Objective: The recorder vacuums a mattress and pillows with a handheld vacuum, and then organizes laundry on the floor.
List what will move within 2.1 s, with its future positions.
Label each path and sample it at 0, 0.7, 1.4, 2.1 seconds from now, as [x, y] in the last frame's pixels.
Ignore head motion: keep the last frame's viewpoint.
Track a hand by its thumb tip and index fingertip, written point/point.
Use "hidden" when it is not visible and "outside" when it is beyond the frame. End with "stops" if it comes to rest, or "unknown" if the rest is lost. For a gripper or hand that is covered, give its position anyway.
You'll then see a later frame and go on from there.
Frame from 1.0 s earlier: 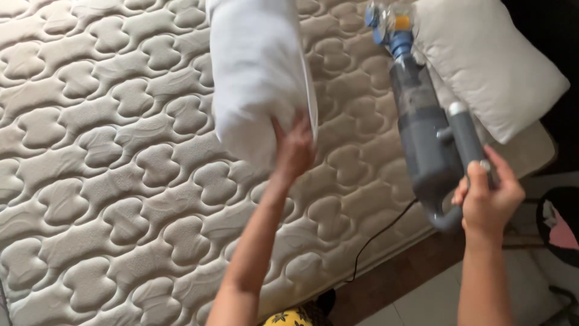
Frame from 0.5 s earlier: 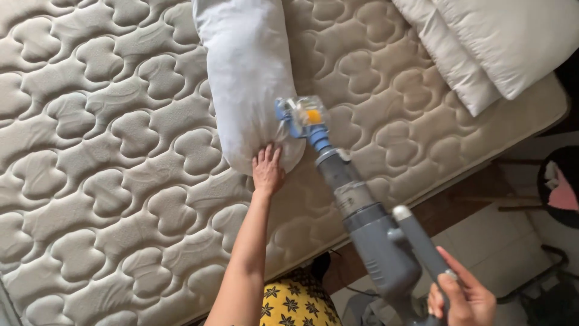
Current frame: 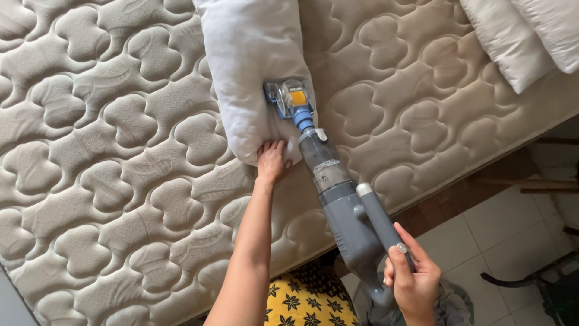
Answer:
gray handheld vacuum: [339, 195] [326, 123] [314, 62] outside
long white bolster pillow: [253, 68] [244, 60] [241, 51] [245, 45]
left hand: [291, 163]/[285, 141] [289, 158]/[284, 141] [288, 156]/[283, 139] [292, 150]/[283, 140]
right hand: [392, 248]/[394, 226] [376, 162]/[376, 142] [361, 95]/[362, 78] outside

